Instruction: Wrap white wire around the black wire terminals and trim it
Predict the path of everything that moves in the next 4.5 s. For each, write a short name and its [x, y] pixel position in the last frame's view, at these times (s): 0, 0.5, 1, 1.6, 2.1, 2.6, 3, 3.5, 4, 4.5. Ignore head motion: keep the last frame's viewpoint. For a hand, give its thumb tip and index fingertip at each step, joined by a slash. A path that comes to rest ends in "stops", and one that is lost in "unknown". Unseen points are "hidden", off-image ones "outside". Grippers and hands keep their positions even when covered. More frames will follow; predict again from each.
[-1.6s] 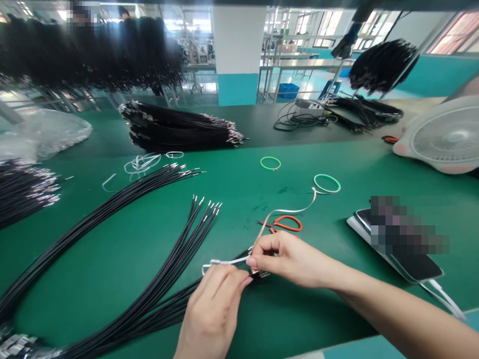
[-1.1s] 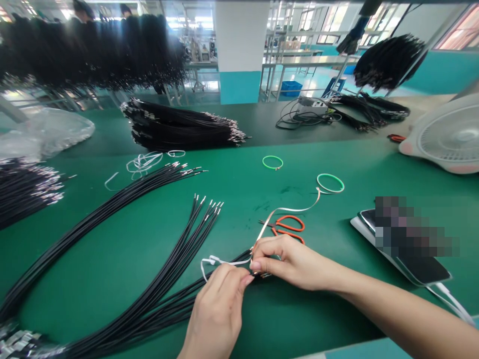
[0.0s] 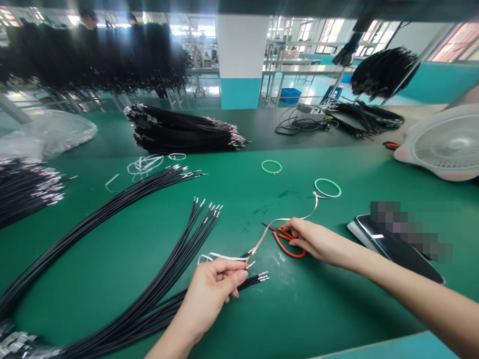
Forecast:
orange-handled scissors: [287, 241] [293, 279] [289, 279] [283, 242] [292, 237] stops
long white wire: [269, 225] [270, 224] [274, 225] [267, 201] [267, 201] [267, 201] [267, 201] [247, 202] [247, 237] [245, 243]
left hand: [248, 269]/[249, 265] [251, 274]/[251, 268] [255, 277]/[254, 271] [249, 278]/[250, 278] [243, 278]/[250, 277] [243, 271]/[244, 274] [244, 274]/[252, 275] [222, 227]/[224, 220] [244, 238]/[246, 232] [241, 238]/[245, 238]
right hand: [294, 240]/[286, 233] [281, 297]/[283, 266] [275, 295]/[281, 271] [288, 238]/[276, 232] [252, 266]/[261, 274] [252, 276]/[251, 270] [253, 257]/[247, 253] [248, 203]/[250, 206] [246, 240]/[249, 238] [243, 246]/[242, 227]

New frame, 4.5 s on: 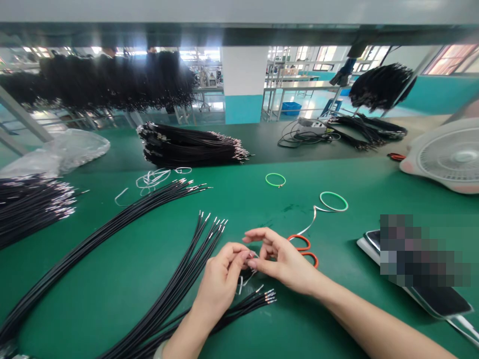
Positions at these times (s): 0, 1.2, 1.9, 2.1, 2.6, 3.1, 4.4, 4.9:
long white wire: [251, 257] [258, 250] [259, 251] [275, 252] [278, 249] [281, 247] stops
black wire with metal terminal: hidden [230, 248] [242, 257] [241, 257] [242, 260] [243, 260] [237, 258] [238, 256]
left hand: [246, 252]/[250, 251] [220, 253]/[222, 256] [239, 260]/[243, 257] [238, 261]/[240, 253] [238, 265]/[240, 259] [238, 266]/[247, 258] [242, 250]/[239, 253] [240, 255]/[240, 250]
right hand: [249, 260]/[247, 240] [254, 249]/[254, 254] [256, 247]/[254, 253] [247, 256]/[249, 270] [247, 259]/[252, 272] [246, 258]/[251, 271] [244, 256]/[242, 265] [244, 255]/[246, 266]

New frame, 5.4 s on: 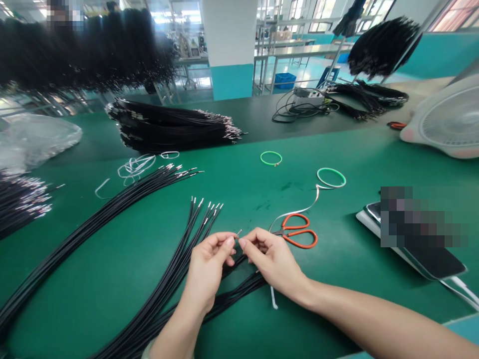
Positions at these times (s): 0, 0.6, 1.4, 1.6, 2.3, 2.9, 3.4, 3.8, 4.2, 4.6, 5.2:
orange-handled scissors: [296, 231] [296, 231] [296, 231] [296, 231] [296, 231] [296, 231] [296, 231] [306, 245] [310, 259] [301, 263] [297, 242]
long white wire: [272, 224] [274, 224] [274, 222] [263, 224] [271, 211] [269, 210] [269, 208] [274, 211] [280, 215] [281, 215] [274, 213]
black wire with metal terminal: [234, 238] [238, 240] [241, 242] [242, 243] [250, 256] [251, 255] [251, 250] [255, 249] [259, 255] stops
left hand: [237, 235]/[236, 234] [238, 234]/[239, 237] [247, 246]/[242, 243] [241, 245]/[240, 245] [244, 258]/[251, 261] [249, 262]/[254, 266] [254, 254]/[254, 255] [259, 254]/[258, 249] [264, 261]/[262, 250] [265, 264]/[265, 255] [263, 261]/[259, 258]
right hand: [241, 240]/[244, 249] [243, 239]/[245, 247] [247, 238]/[243, 241] [264, 229]/[254, 218] [250, 244]/[264, 257] [251, 246]/[261, 260] [265, 236]/[262, 244] [310, 240]/[293, 230] [301, 278]/[298, 250] [294, 280]/[293, 256] [293, 242]/[286, 230]

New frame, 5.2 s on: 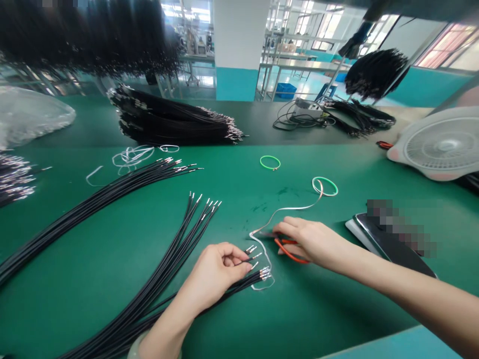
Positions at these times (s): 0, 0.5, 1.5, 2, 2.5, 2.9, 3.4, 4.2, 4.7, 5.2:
orange-handled scissors: [286, 246] [294, 228] stops
long white wire: [269, 218] [269, 218] [269, 218] [244, 232] [239, 240] [239, 238] [242, 234] [287, 236] [275, 231] [290, 234]
black wire with metal terminal: [250, 259] [247, 259] [246, 257] [241, 252] hidden hidden hidden hidden hidden hidden
black wire with metal terminal: hidden hidden hidden hidden hidden hidden hidden [201, 225] [217, 228] [235, 230]
left hand: [252, 264]/[248, 261] [245, 262]/[246, 261] [244, 257]/[249, 259] [238, 240]/[235, 229] [234, 238]/[235, 238] [232, 237]/[233, 239] [225, 236]/[228, 236] [192, 234]/[192, 231] unknown
right hand: [282, 247]/[276, 235] [254, 245]/[259, 252] [254, 252]/[255, 249] [244, 231]/[246, 236] [241, 240]/[250, 252] [242, 238]/[243, 242] [244, 237]/[237, 236] [238, 228]/[238, 233] [217, 232]/[219, 231] [242, 221]/[241, 228]

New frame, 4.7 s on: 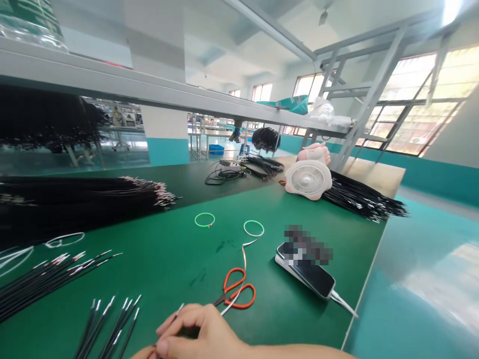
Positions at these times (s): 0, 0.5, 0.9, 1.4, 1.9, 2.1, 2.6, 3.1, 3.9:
long white wire: [228, 307] [244, 301] [240, 302] [245, 307] [246, 309] [246, 308] [245, 305] [244, 304] [231, 303]
black wire with metal terminal: [160, 337] [188, 327] [190, 322] [188, 328] [188, 328] [189, 327] [189, 328] [189, 333] [176, 337]
right hand: [157, 349]/[161, 345] [192, 309]/[193, 320] [193, 325]/[198, 337] [194, 325]/[200, 341] [194, 321]/[200, 337] [194, 320]/[199, 339] [193, 321]/[199, 337] [195, 322]/[199, 336] [184, 334]/[185, 350]

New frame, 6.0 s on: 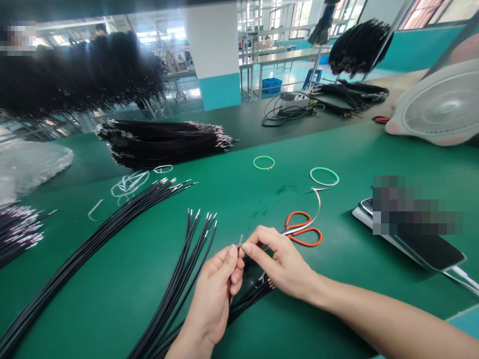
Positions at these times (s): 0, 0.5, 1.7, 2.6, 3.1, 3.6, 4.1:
left hand: [239, 243]/[243, 255] [237, 241]/[240, 248] [238, 251]/[236, 242] [240, 246]/[238, 238] [240, 241]/[242, 241] stops

